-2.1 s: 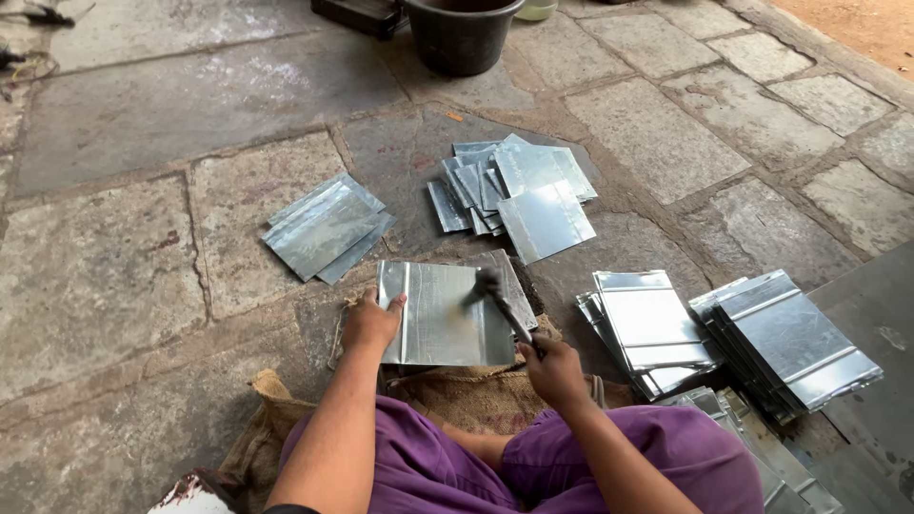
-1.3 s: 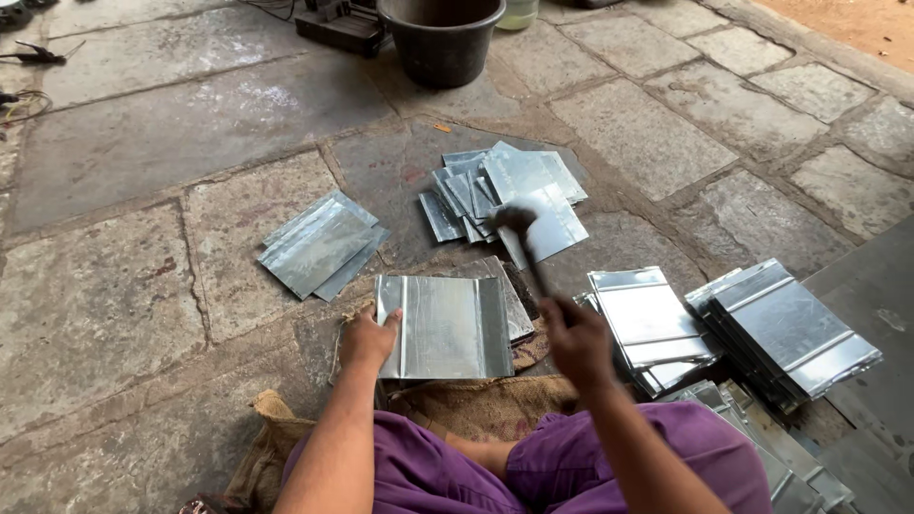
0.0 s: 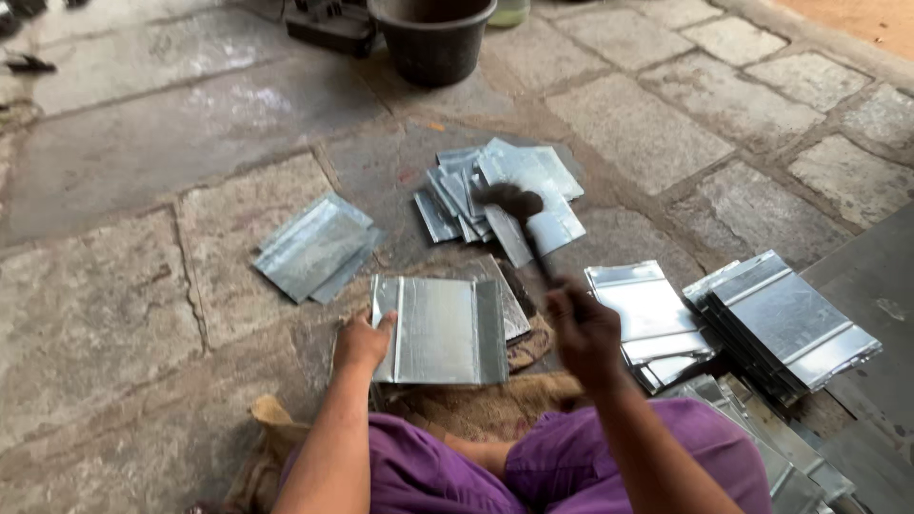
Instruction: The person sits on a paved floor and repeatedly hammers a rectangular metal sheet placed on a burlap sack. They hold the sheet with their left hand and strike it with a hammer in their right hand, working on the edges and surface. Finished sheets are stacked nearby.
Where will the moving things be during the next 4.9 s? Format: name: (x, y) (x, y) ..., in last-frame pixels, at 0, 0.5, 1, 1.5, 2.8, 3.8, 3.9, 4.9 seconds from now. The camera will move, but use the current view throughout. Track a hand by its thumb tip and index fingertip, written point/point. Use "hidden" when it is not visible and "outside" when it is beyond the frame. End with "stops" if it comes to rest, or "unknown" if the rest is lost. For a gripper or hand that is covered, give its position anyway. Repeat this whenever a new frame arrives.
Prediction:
ball-peen hammer: (531, 243) (510, 277) (505, 296) (555, 260) (643, 318) (545, 266) (642, 264) (525, 288)
rectangular ridged metal sheet: (437, 330) (440, 330) (436, 333) (430, 317) (412, 299) stops
left hand: (394, 311)/(364, 307) (394, 310)/(366, 308) (394, 315)/(363, 312) (378, 301)/(378, 307) (388, 301)/(343, 315) (390, 296)/(346, 309) stops
right hand: (552, 300)/(547, 298) (530, 315)/(528, 314) (527, 326)/(524, 334) (562, 301)/(549, 308) (593, 329)/(592, 315) (552, 325)/(553, 303) (599, 322)/(604, 299) (539, 329)/(536, 322)

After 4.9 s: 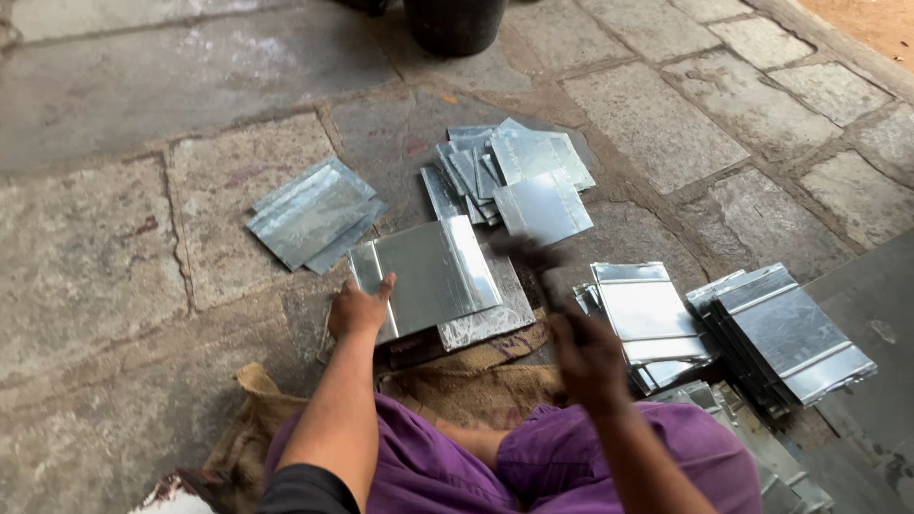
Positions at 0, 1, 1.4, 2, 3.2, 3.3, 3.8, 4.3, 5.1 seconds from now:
ball-peen hammer: (544, 281) (511, 310) (707, 323) (707, 321) (673, 316) (550, 309) (644, 310) (749, 277) (508, 320)
rectangular ridged metal sheet: (424, 277) (427, 286) (428, 289) (433, 294) (436, 298) (436, 299) (439, 299) (442, 306) (442, 306)
left hand: (396, 279)/(351, 285) (398, 283)/(353, 290) (399, 287)/(361, 299) (401, 290)/(365, 304) (409, 296)/(362, 296) (409, 296)/(361, 293) (410, 297)/(368, 301) (410, 303)/(373, 316) (412, 304)/(375, 319)
right hand: (556, 324)/(551, 317) (530, 338)/(527, 331) (624, 335)/(619, 315) (618, 329)/(617, 311) (586, 328)/(577, 323) (534, 340)/(533, 341) (590, 330)/(586, 312) (656, 309)/(651, 298) (536, 346)/(535, 334)

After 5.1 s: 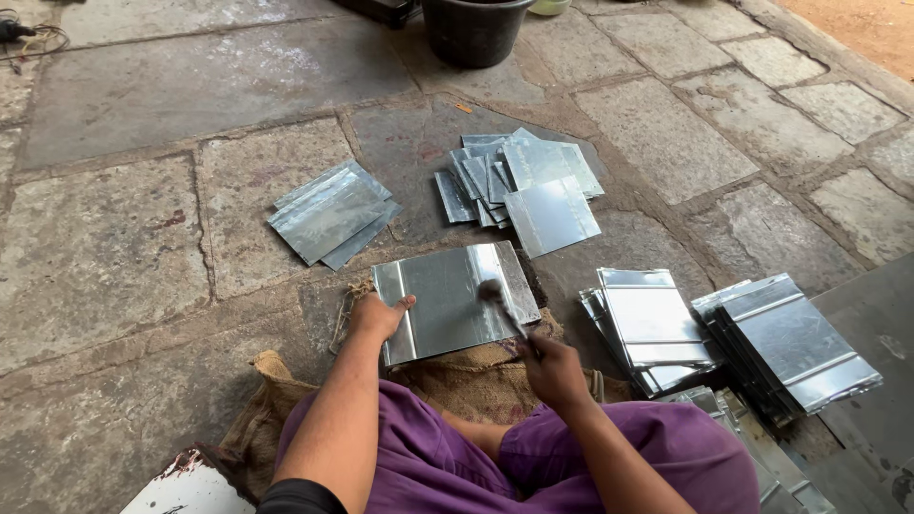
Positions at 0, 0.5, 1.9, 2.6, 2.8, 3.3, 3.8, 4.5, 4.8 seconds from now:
ball-peen hammer: (508, 314) (563, 304) (534, 316) (544, 305) (535, 281) (527, 284) (510, 303) (530, 269) (582, 291)
left hand: (416, 297)/(380, 311) (415, 302)/(377, 312) (396, 289)/(369, 300) (402, 293)/(379, 301) stops
right hand: (534, 341)/(534, 329) (552, 323)/(548, 314) (532, 347)/(530, 335) (543, 331)/(538, 322) (543, 321)/(546, 305) (538, 321)/(534, 320) (531, 325)/(528, 324) (546, 308)/(540, 308) (570, 314)/(558, 322)

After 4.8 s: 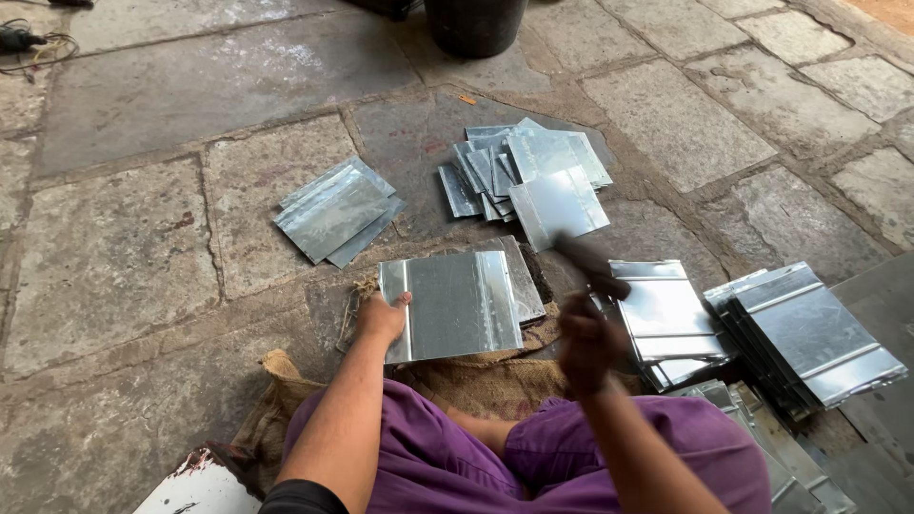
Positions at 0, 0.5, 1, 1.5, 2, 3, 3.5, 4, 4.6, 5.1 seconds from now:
ball-peen hammer: (588, 286) (634, 269) (603, 249) (566, 248) (536, 244) (512, 270) (505, 270) (514, 284) (505, 278) (503, 286)
left hand: (408, 293)/(388, 304) (421, 301)/(371, 291) (421, 304)/(375, 296) (420, 307)/(370, 296) (420, 305)/(378, 299) (420, 306)/(378, 300) (411, 308)/(369, 306) (419, 301)/(380, 299) (404, 293)/(364, 292) (403, 287)/(364, 288)
right hand: (576, 309)/(565, 317) (589, 304)/(579, 293) (592, 299)/(579, 279) (570, 293)/(560, 282) (549, 282)/(543, 279) (526, 289)/(523, 287) (516, 290)/(516, 286) (531, 300)/(529, 295) (523, 300)/(522, 302) (522, 313)/(520, 315)

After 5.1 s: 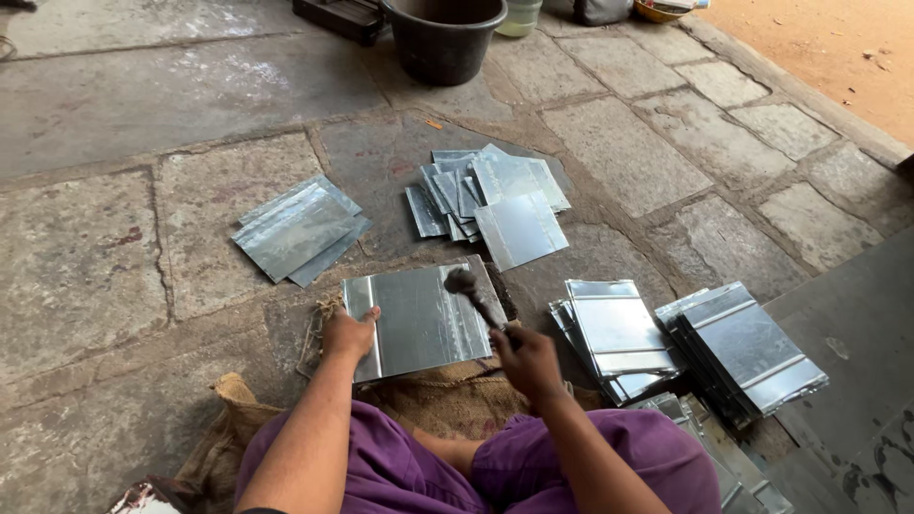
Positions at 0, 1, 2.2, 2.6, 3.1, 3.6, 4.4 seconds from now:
ball-peen hammer: (480, 306) (496, 315) (523, 313) (538, 306) (536, 297) (526, 295) (521, 319)
right hand: (498, 333)/(496, 334) (518, 343)/(513, 353) (529, 345)/(524, 340) (539, 340)/(533, 343) (542, 331)/(533, 333) (527, 326)/(520, 326) (526, 348)/(522, 346)

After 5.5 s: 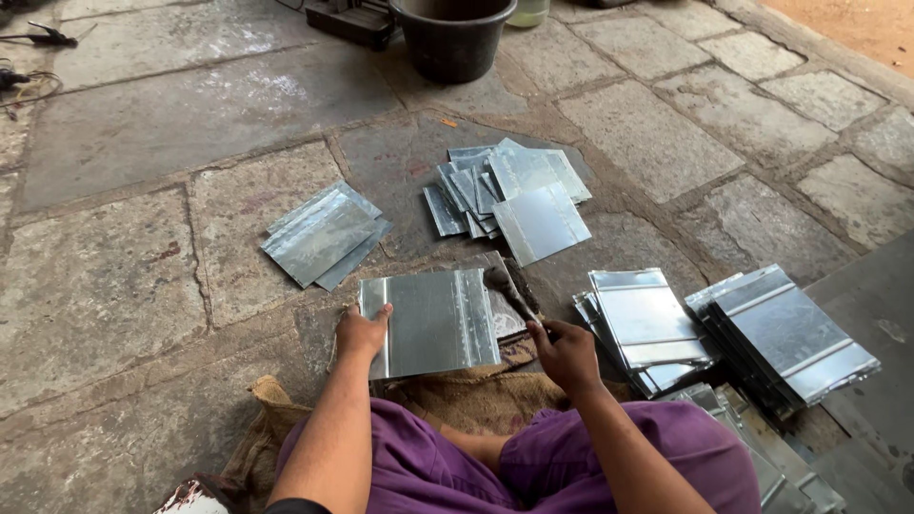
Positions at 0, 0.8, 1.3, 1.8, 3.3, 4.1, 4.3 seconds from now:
ball-peen hammer: (516, 301) (589, 274) (571, 284) (644, 278) (519, 288) (525, 287) (509, 283)
rectangular ridged metal sheet: (428, 323) (437, 259) (433, 290) (420, 292) (434, 311) stops
left hand: (391, 306)/(356, 310) (378, 287)/(384, 283) (390, 302)/(362, 306) (383, 290)/(351, 299) (401, 301)/(359, 304) (403, 307)/(355, 307) (400, 306)/(351, 305)
right hand: (533, 324)/(534, 329) (578, 298)/(572, 310) (561, 307)/(565, 294) (611, 308)/(622, 284) (523, 316)/(523, 305) (515, 305)/(515, 296) (512, 306)/(515, 297)

